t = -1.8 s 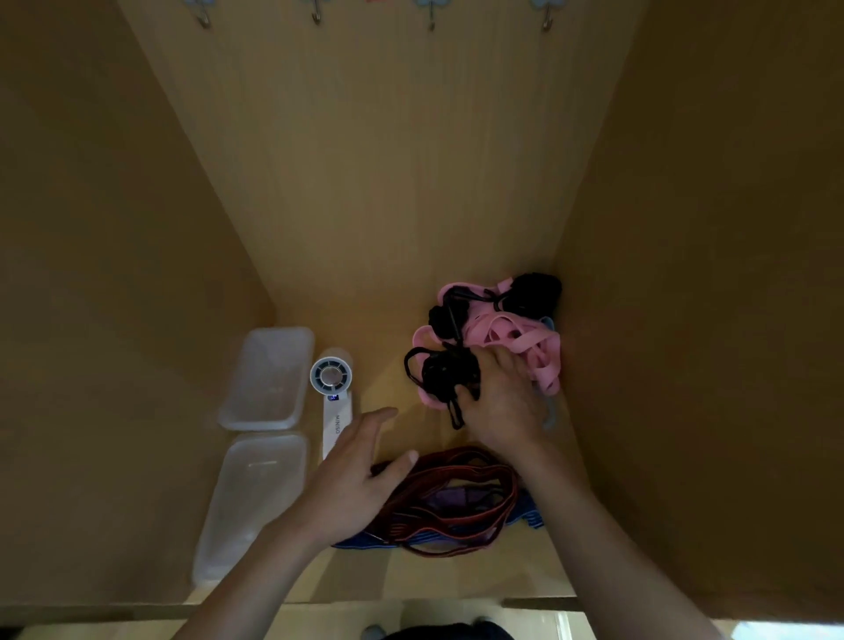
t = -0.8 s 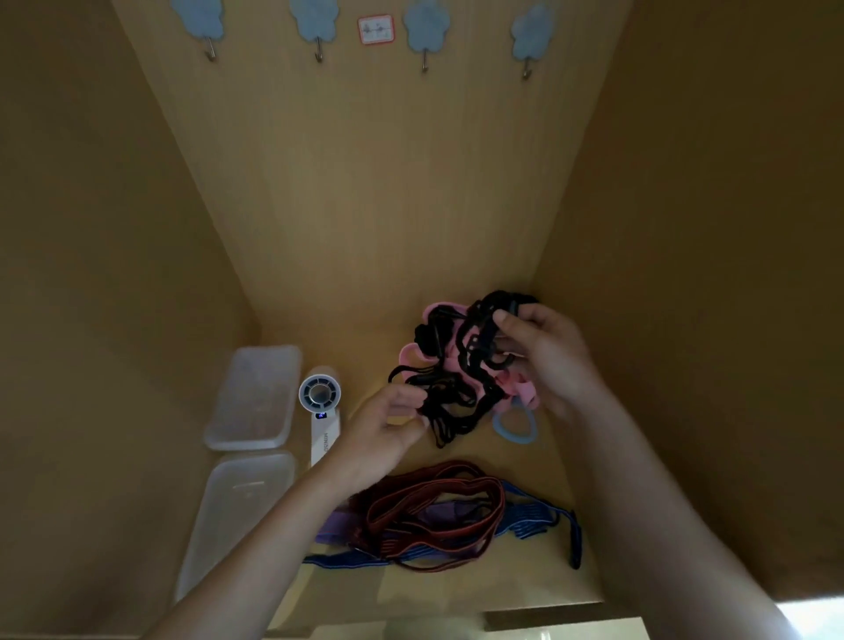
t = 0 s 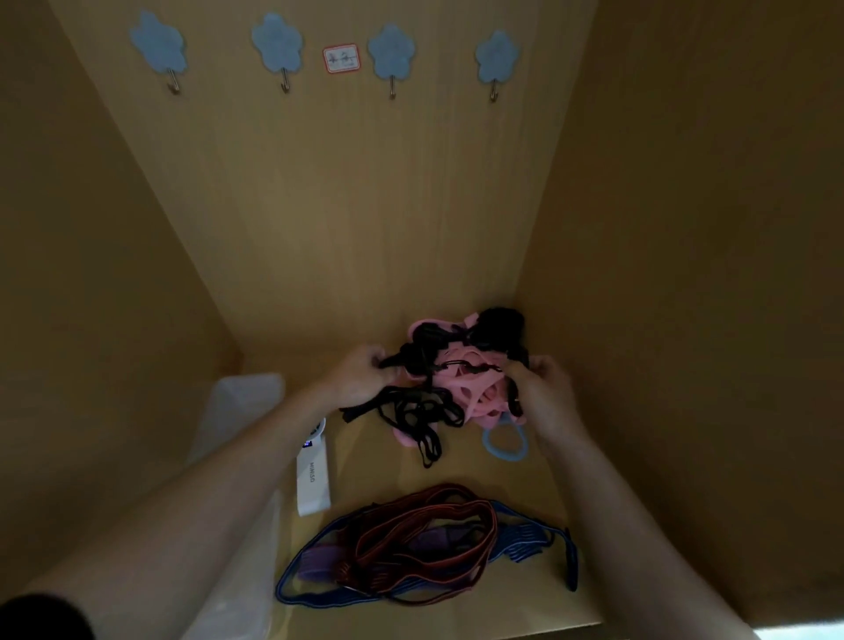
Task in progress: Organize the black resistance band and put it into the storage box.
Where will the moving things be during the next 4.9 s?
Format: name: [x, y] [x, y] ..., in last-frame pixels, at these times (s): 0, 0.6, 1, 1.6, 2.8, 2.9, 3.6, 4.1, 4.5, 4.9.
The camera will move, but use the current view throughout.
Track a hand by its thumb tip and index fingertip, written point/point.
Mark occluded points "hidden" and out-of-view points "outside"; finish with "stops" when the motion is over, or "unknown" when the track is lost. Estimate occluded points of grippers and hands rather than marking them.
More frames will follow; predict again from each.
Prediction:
black strap band bundle with hooks: [422, 399] [434, 413] [422, 388] [420, 302] [346, 399] [331, 413] [386, 398] [381, 382] [387, 369] [391, 376]
small black strap band: [435, 338] [435, 338] [435, 338] [435, 338] [417, 351] [416, 353] [473, 340] [486, 243] [492, 175] [467, 332]
left hand: [397, 370]/[383, 377] [422, 413]/[420, 393] [407, 362]/[422, 357] [416, 280]/[427, 278] [321, 367]/[318, 386] [315, 377]/[312, 397] [369, 356]/[378, 361] [374, 333]/[380, 333] [383, 331]/[393, 323] [385, 343]/[396, 338]
right hand: [504, 363]/[510, 374] [480, 428]/[494, 437] [485, 415]/[488, 430] [489, 352]/[489, 334] [414, 370]/[413, 342] [411, 365]/[415, 335] [478, 341]/[479, 328] [472, 241]/[490, 220] [478, 182]/[499, 144] [492, 326]/[499, 315]

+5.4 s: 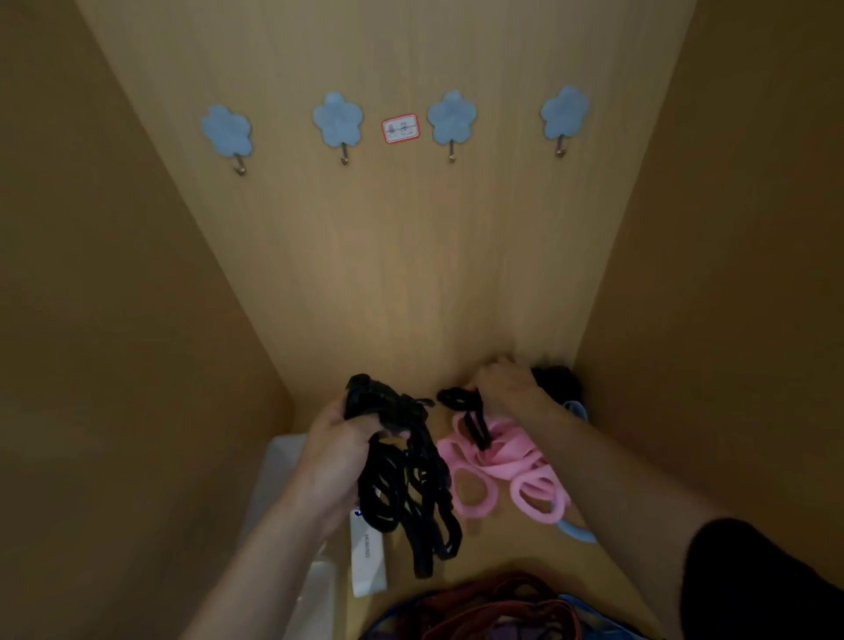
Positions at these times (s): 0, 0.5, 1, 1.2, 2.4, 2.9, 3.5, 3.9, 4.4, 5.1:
black strap band bundle with hooks: [404, 465] [379, 499] [459, 466] [526, 464] [547, 444] [508, 423] [469, 435] [492, 481] [500, 483] [498, 492]
small black strap band: [466, 406] [487, 346] [529, 348] [528, 352] hidden hidden hidden hidden hidden hidden
left hand: [400, 431]/[410, 424] [380, 454]/[386, 440] [453, 420]/[463, 407] [516, 394]/[521, 375] [535, 345]/[521, 331] [503, 361]/[515, 361] [455, 416]/[456, 400] [482, 493]/[477, 426] [506, 521]/[492, 443] [519, 526]/[469, 429]
right hand: [477, 403]/[478, 389] [500, 364]/[497, 346] [539, 337]/[507, 346] [521, 360]/[513, 356] [561, 403]/[563, 376] [476, 439]/[472, 435] [468, 453]/[463, 436] [492, 519]/[500, 458] [558, 390]/[560, 368] [564, 389]/[583, 385]

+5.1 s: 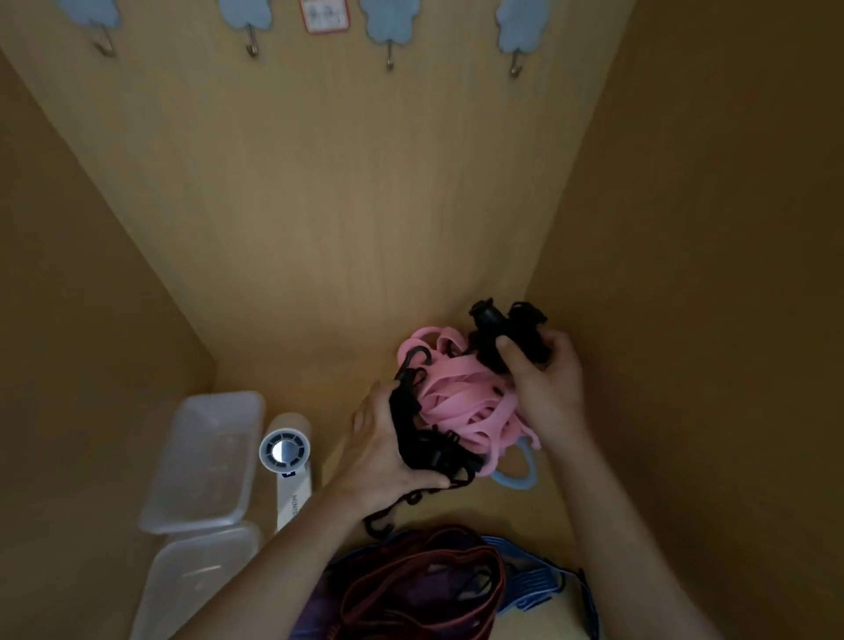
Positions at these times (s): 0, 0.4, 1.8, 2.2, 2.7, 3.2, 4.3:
black strap band bundle with hooks: [430, 446] [391, 527] stops
long black resistance band: [508, 334] [461, 406] [456, 343] [440, 369] [467, 410] [476, 395] [445, 447]
left hand: [452, 479]/[405, 383] [453, 385]/[468, 376] [325, 239]/[334, 241] [350, 273]/[367, 304] [349, 301]/[358, 326] [384, 359]/[384, 369] [355, 316]/[395, 348]
right hand: [504, 340]/[523, 337] [456, 419]/[462, 395] [571, 379]/[573, 370] [580, 401]/[582, 386] [513, 363]/[495, 358] [490, 342]/[450, 318] [424, 412]/[422, 424]

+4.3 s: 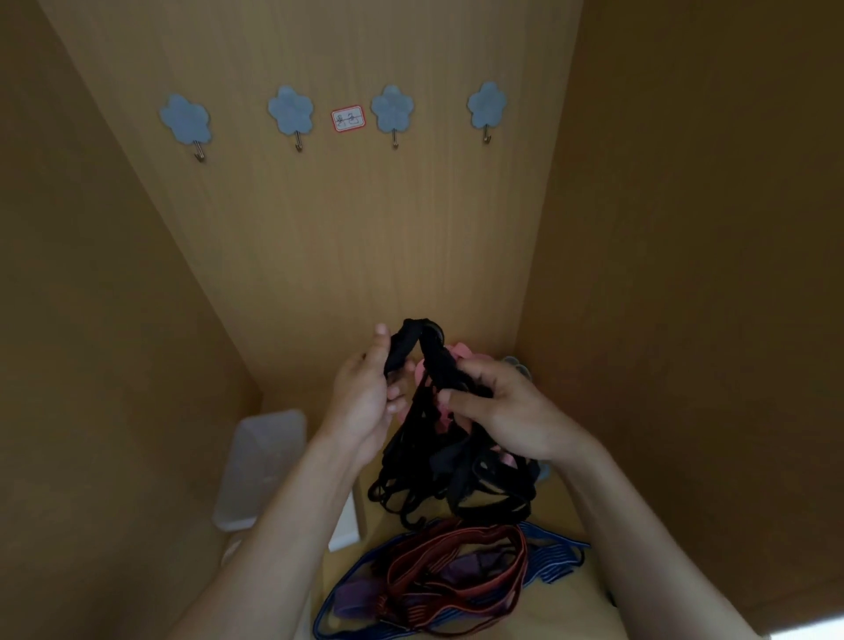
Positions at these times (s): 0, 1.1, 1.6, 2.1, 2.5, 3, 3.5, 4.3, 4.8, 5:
black strap band bundle with hooks: [419, 468] [419, 468] [419, 468] [419, 468] [419, 468] [419, 468] [419, 468] [432, 451] [443, 444] [444, 448]
long black resistance band: [462, 416] [468, 391] [498, 406] [505, 379] [504, 398] [515, 443] [508, 370] [426, 399] hidden hidden
left hand: [386, 325]/[417, 348] [353, 373]/[372, 374] [376, 355]/[411, 375] [395, 388]/[403, 388] [382, 373]/[383, 377] [380, 383]/[378, 371] [411, 416]/[414, 415] [429, 414]/[402, 396] [457, 495]/[421, 426] [438, 487]/[426, 426]
right hand: [443, 392]/[443, 402] [476, 371]/[480, 374] [503, 359]/[505, 381] [516, 338]/[508, 336] [511, 363]/[503, 361] [486, 406]/[494, 414] [506, 300]/[499, 331] [461, 398]/[446, 404] [449, 472]/[456, 436] [456, 482]/[452, 445]

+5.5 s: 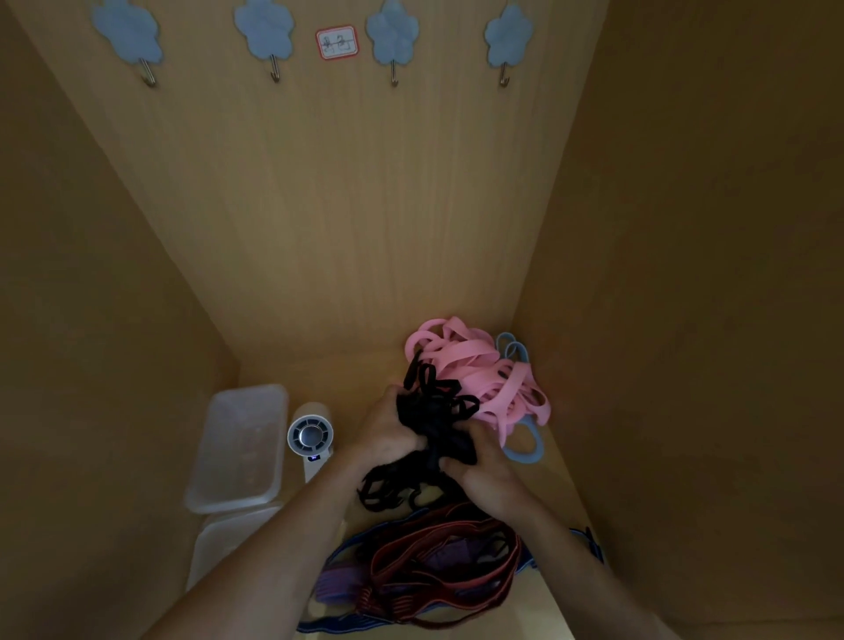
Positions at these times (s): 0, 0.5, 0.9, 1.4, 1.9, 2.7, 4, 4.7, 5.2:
black strap band bundle with hooks: [429, 435] [434, 434] [441, 433] [458, 453] [465, 455] [455, 462] [478, 431] [481, 428] [461, 409]
pink resistance band with loop handles: [477, 372] [477, 372] [477, 372] [477, 372] [477, 372] [460, 331] [462, 342] [471, 351] [471, 351]
light blue resistance band: [524, 442] [524, 442] [524, 442] [524, 442] [524, 442] [488, 376] [530, 328] [538, 355] [538, 355]
left hand: [430, 446]/[417, 399] [426, 426]/[434, 385] [420, 440]/[434, 395] [427, 480]/[442, 427] [468, 490]/[460, 421] [445, 485]/[456, 440] [462, 451]/[457, 382] [471, 457]/[455, 387] [439, 545]/[406, 467]
right hand: [440, 460]/[449, 430] [441, 466]/[450, 428] [441, 469]/[446, 439] [486, 476]/[494, 441] [526, 440]/[529, 422] [489, 327]/[492, 308] [479, 353]/[478, 323] [510, 461]/[513, 431] [497, 528]/[508, 465]

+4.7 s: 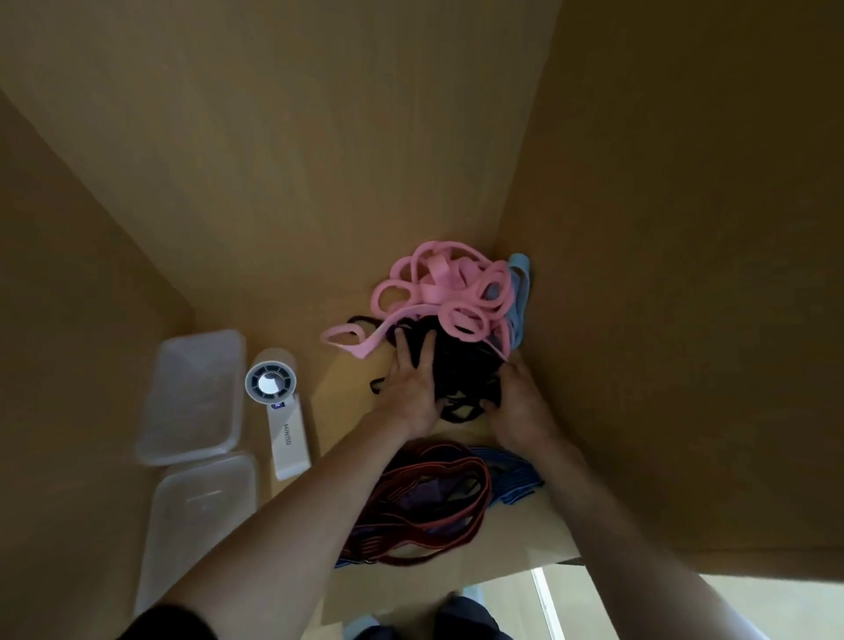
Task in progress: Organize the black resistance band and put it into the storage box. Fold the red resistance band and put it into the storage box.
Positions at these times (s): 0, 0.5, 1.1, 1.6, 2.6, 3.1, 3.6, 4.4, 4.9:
black strap band bundle with hooks: [455, 369] [428, 353] stops
red striped resistance band: [422, 504] [422, 504] [454, 466] [456, 383] [466, 423] [466, 423] [466, 423] [450, 415] [442, 421]
dark blue striped resistance band: [512, 476] [512, 476] [565, 471] [544, 399] [541, 461] stops
purple resistance band: hidden hidden [347, 490] [368, 408] [366, 415] stops
left hand: [445, 399]/[427, 328] [404, 488]/[371, 412] [455, 500]/[430, 434] [462, 405]/[429, 359] [261, 601]/[255, 553] [239, 631]/[247, 564] [287, 575]/[285, 518] [397, 496]/[408, 493] [343, 526]/[355, 529]
right hand: [484, 402]/[488, 372] [465, 469]/[478, 406] [458, 491]/[471, 430] [468, 399]/[481, 362] [330, 515]/[325, 489] [281, 527]/[274, 467] [316, 524]/[305, 463] [452, 430]/[478, 386] [468, 404]/[473, 397]

